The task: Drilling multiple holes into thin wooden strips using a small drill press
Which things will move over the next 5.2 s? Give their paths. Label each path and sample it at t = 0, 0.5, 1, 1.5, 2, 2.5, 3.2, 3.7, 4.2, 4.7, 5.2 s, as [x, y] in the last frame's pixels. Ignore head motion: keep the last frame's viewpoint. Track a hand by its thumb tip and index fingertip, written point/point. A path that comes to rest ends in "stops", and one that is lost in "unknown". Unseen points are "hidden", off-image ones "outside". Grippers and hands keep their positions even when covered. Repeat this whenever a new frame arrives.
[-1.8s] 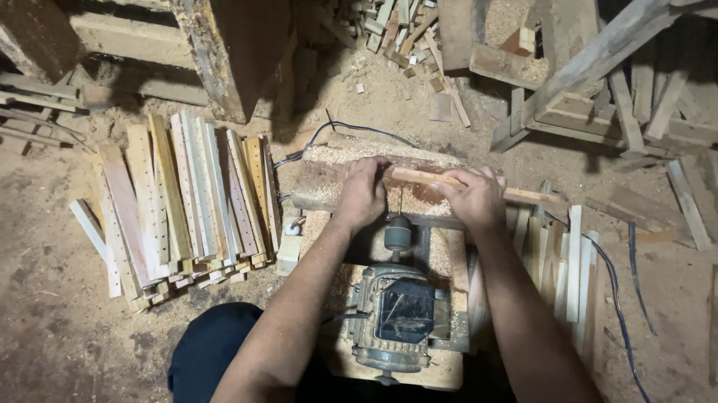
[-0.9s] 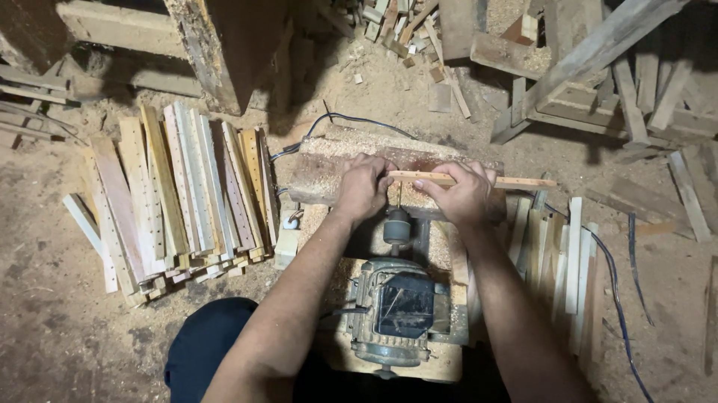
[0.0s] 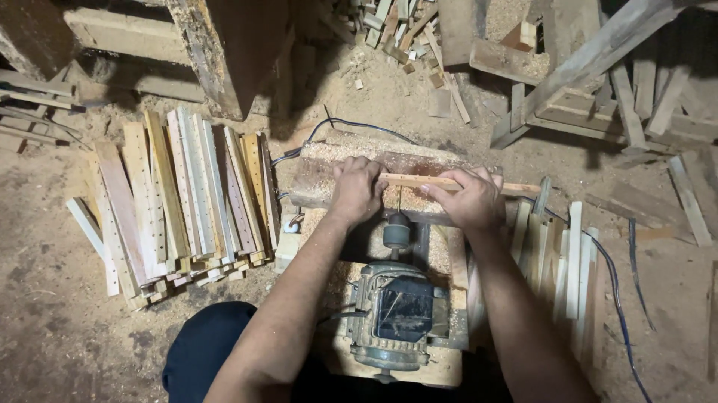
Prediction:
orange-brown wooden strip: [458, 184] [456, 187] [445, 182] [444, 185] [432, 180] [431, 182] [418, 180] [415, 182] [402, 178] [399, 180] [387, 176]

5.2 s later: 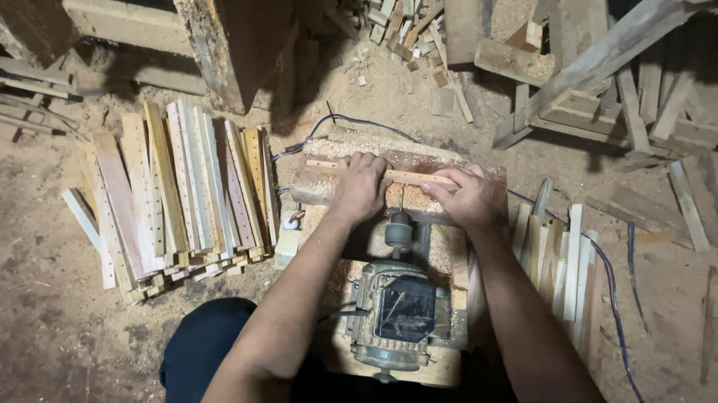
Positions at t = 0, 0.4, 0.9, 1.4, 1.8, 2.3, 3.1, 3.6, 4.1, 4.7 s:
orange-brown wooden strip: [389, 175] [388, 176] [379, 172] [375, 175] [373, 177] [363, 173] [353, 170] [349, 170] [342, 169] [335, 172]
right hand: [429, 189]/[438, 179] [428, 190]/[436, 181] [431, 189]/[439, 172] [424, 190]/[431, 180] [425, 191]/[432, 180] [423, 187]/[430, 178] [424, 187]/[430, 174] [419, 186]/[424, 178] [424, 187]/[426, 176] [418, 188]/[419, 178]

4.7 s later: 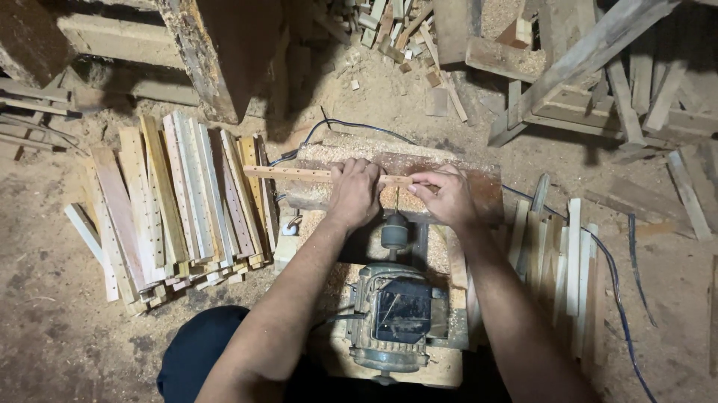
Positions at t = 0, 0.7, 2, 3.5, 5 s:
orange-brown wooden strip: [328, 177] [330, 174] [209, 192] [180, 187] [180, 187]
pale yellow wooden strip: hidden hidden hidden [548, 243] [468, 183]
left hand: [383, 187]/[378, 180] [329, 188]/[321, 168] [179, 177]/[176, 177] [540, 285]/[521, 269] [385, 185]/[387, 172]
right hand: [413, 189]/[413, 179] [415, 177]/[411, 167] [189, 229]/[191, 223] [546, 253]/[536, 252] [420, 187]/[429, 172]

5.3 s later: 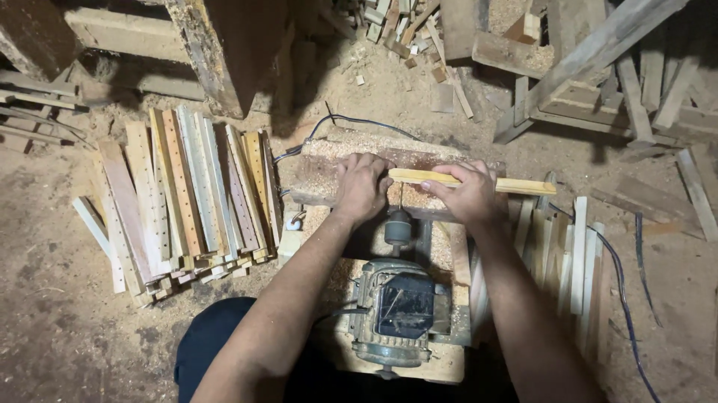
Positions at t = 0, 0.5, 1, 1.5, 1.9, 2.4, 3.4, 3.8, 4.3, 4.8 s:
pale yellow wooden strip: [471, 181] [470, 183] [470, 185] [461, 182] [459, 183] [447, 180] [433, 178] [430, 178] [419, 176] [418, 176]
left hand: [390, 183]/[390, 170] [391, 182]/[391, 170] [390, 187]/[390, 175] [390, 183]/[384, 172] [389, 184]/[384, 175] [384, 182]/[381, 170] [386, 183]/[382, 170] [386, 182]/[380, 173] [383, 182]/[374, 171] [387, 183]/[381, 172]

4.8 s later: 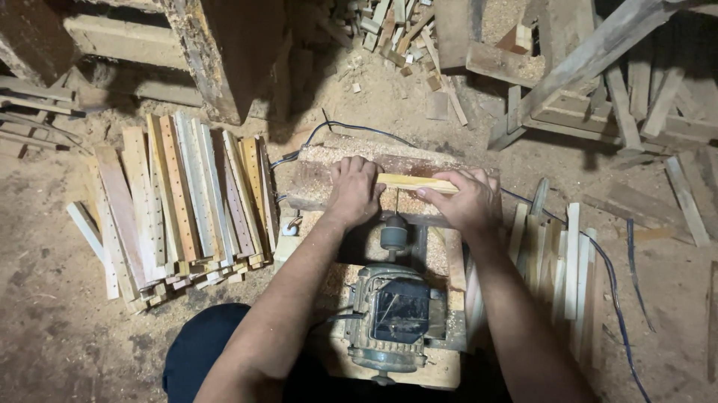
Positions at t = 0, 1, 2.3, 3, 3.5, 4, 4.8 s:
pale yellow wooden strip: [413, 182] [400, 182] [382, 181] [369, 179] [361, 178] [355, 180] [345, 176]

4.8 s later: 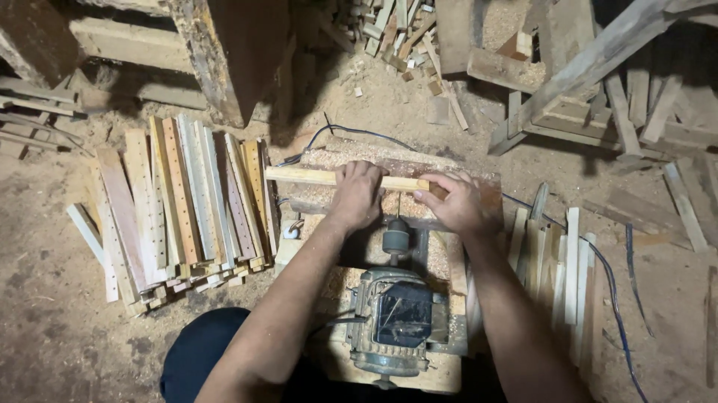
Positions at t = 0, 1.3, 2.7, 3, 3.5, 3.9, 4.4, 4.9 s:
pale yellow wooden strip: [347, 179] [334, 179] [414, 182] [448, 185] [467, 188] [469, 189] [460, 189] [458, 191]
left hand: [383, 193]/[381, 180] [381, 193]/[380, 179] [367, 189]/[369, 178] [371, 188]/[371, 181] [388, 192]/[388, 186] stops
right hand: [417, 196]/[423, 180] [412, 194]/[414, 179] [427, 190]/[443, 166] [434, 196]/[437, 179] [418, 195]/[434, 187] [420, 195]/[436, 188] [413, 195]/[426, 184] [418, 195]/[433, 187]

